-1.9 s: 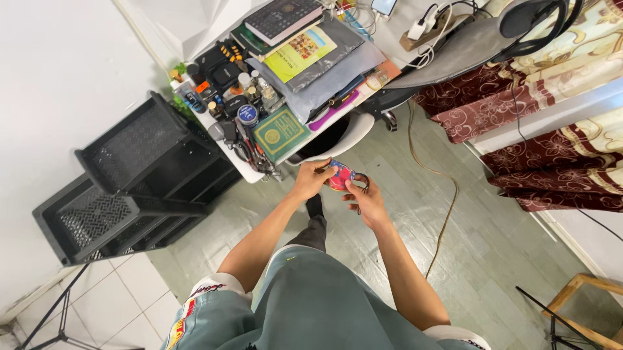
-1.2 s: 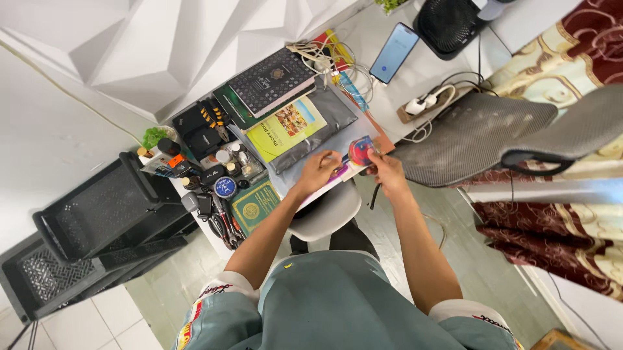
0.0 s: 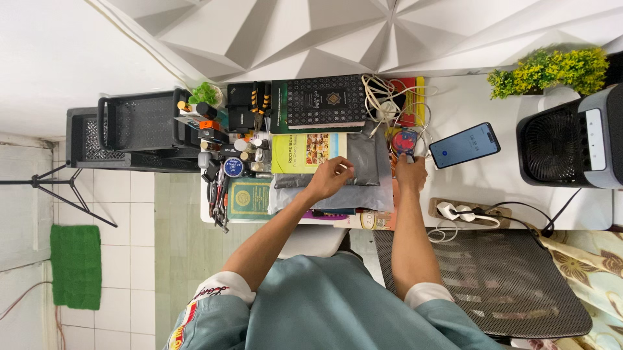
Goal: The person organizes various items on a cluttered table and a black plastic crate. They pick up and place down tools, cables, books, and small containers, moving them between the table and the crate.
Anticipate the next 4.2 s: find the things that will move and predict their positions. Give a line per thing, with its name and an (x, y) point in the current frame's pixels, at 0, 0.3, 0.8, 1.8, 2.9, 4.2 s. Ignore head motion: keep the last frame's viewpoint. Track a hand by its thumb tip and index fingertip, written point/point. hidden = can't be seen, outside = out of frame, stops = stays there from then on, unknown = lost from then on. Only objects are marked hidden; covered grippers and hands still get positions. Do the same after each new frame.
left hand: (352, 171)/(351, 168) (341, 169)/(339, 166) (250, 195)/(254, 196) (49, 269)/(83, 246) (28, 198)/(67, 192) (134, 229)/(171, 233)
right hand: (402, 155)/(415, 159) (388, 165)/(414, 157) (302, 177)/(316, 158) (104, 227)/(114, 215) (120, 206)/(105, 198) (226, 261)/(214, 248)

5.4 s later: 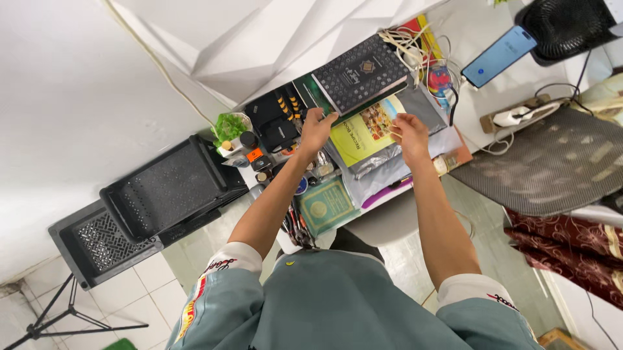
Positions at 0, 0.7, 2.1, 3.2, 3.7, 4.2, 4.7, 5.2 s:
green Trading Alchemist book: (313, 95) (314, 101) (425, 97) (221, 305) (174, 245) (164, 193) (169, 187) (168, 186)
black patterned hardcover book: (359, 75) (366, 66) (347, 62) stops
left hand: (335, 113)/(323, 110) (344, 92)/(335, 104) (372, 120)/(371, 129) outside/(170, 338) (142, 305)/(124, 284) (142, 242)/(142, 233) (171, 234)/(154, 212) (175, 226)/(170, 210)
right hand: (399, 120)/(397, 116) (396, 85)/(394, 89) (495, 97)/(484, 90) (264, 308)/(254, 290) (213, 231)/(208, 222) (193, 185)/(192, 174) (200, 172)/(204, 167) (200, 193)/(194, 163)

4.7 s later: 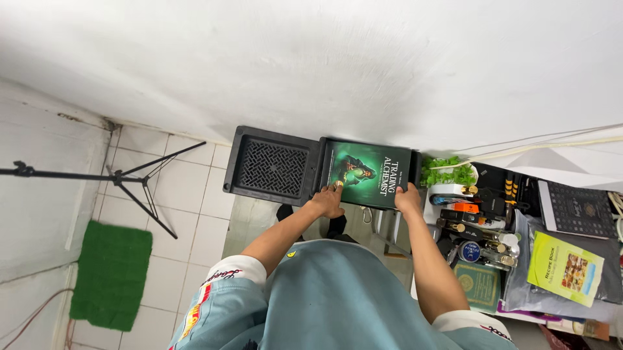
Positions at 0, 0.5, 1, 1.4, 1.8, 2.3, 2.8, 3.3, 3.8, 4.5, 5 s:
teal bottle with black cap: hidden hidden hidden hidden hidden (498, 194) (498, 194) (503, 187) (500, 190) (555, 236) (444, 255)
left hand: (342, 211)/(338, 182) (343, 204)/(340, 186) (347, 200)/(343, 188) (368, 212)/(364, 197) (401, 259)/(400, 242) (433, 304)/(429, 287) (468, 245)/(464, 236) (478, 233)/(472, 224) (471, 229)/(462, 219) (480, 243)/(470, 231) (421, 273)/(413, 247)
right hand: (397, 184)/(399, 181) (380, 197)/(399, 175) (372, 190)/(385, 178) (383, 205)/(398, 196) (423, 272)/(436, 268) (450, 312)/(460, 307) (500, 254)/(519, 247) (487, 194)/(508, 176) (480, 191)/(496, 177) (555, 239)/(558, 235) (462, 243)/(458, 231)

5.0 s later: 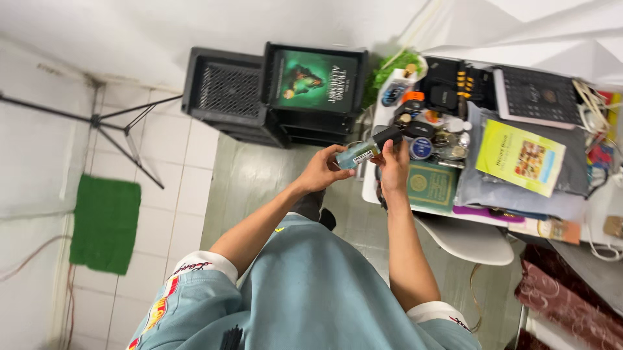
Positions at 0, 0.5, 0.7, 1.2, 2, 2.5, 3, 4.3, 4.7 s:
teal bottle with black cap: (368, 149) (252, 163) (223, 173) (215, 153) (236, 92) (237, 95) (239, 94) (218, 73) (218, 73)
left hand: (353, 174)/(349, 154) (250, 189)/(242, 175) (221, 197)/(215, 185) (211, 169)/(214, 167) (194, 128)/(197, 132) (191, 124)/(195, 128) (190, 121)/(193, 125) (296, 189)/(300, 188) (361, 217)/(361, 213)
right hand: (389, 141)/(389, 134) (255, 158)/(260, 136) (216, 166)/(223, 144) (198, 154)/(207, 140) (228, 96)/(231, 83) (227, 98)/(229, 85) (232, 98)/(231, 82) (307, 196)/(332, 195) (374, 227)/(392, 222)

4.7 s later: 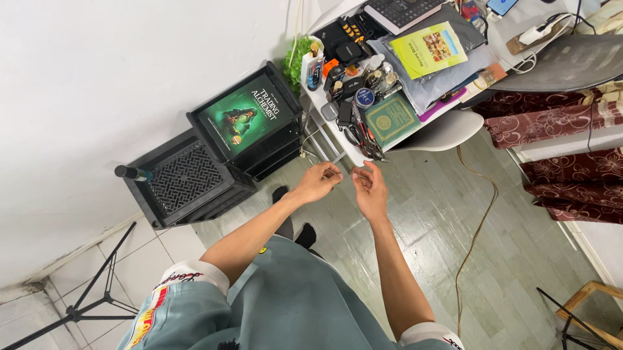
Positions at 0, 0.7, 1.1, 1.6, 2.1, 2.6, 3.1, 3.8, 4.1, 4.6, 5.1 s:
white rectangular bottle with gold cap: (310, 60) (310, 60) (312, 65) (318, 61) (342, 34) (325, 76) (272, 173) (212, 239) (194, 243) (198, 240) (199, 238)
small blue and black blister pack: (314, 74) (314, 74) (318, 74) (321, 74) (318, 77) (308, 102) stops
left hand: (341, 176)/(338, 175) (344, 83)/(340, 82) (320, 61)/(314, 57) (320, 61)/(319, 59) (322, 61)/(320, 56) (331, 89)/(307, 78) (285, 177)/(272, 187) (216, 250)/(206, 252) (200, 262)/(200, 263) (184, 289)/(187, 290) (180, 295)/(184, 295)
right hand: (355, 175)/(363, 161) (361, 71)/(363, 62) (328, 52)/(318, 41) (329, 49)/(321, 38) (360, 21)/(357, 7) (342, 56)/(338, 52) (281, 161)/(272, 154) (201, 252)/(191, 239) (189, 249)/(186, 237) (197, 246)/(194, 235) (198, 248)/(195, 240)

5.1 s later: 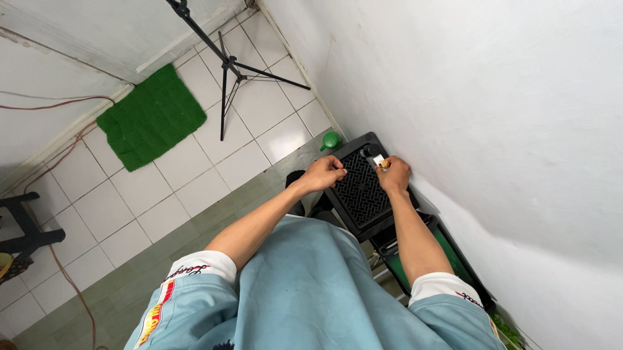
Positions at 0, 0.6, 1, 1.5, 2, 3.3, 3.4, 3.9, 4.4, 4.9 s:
white rectangular bottle with gold cap: (382, 162) (404, 140) (447, 111) stops
left hand: (345, 171)/(341, 170) (366, 139)/(360, 139) (401, 127)/(395, 127) (438, 185)/(436, 182) (429, 276)/(429, 271) outside outside outside outside (474, 338)/(476, 335)
right hand: (377, 168)/(385, 164) (398, 145)/(409, 140) (434, 136)/(460, 126) (453, 200)/(485, 218) (442, 311)/(452, 326) outside outside outside outside outside

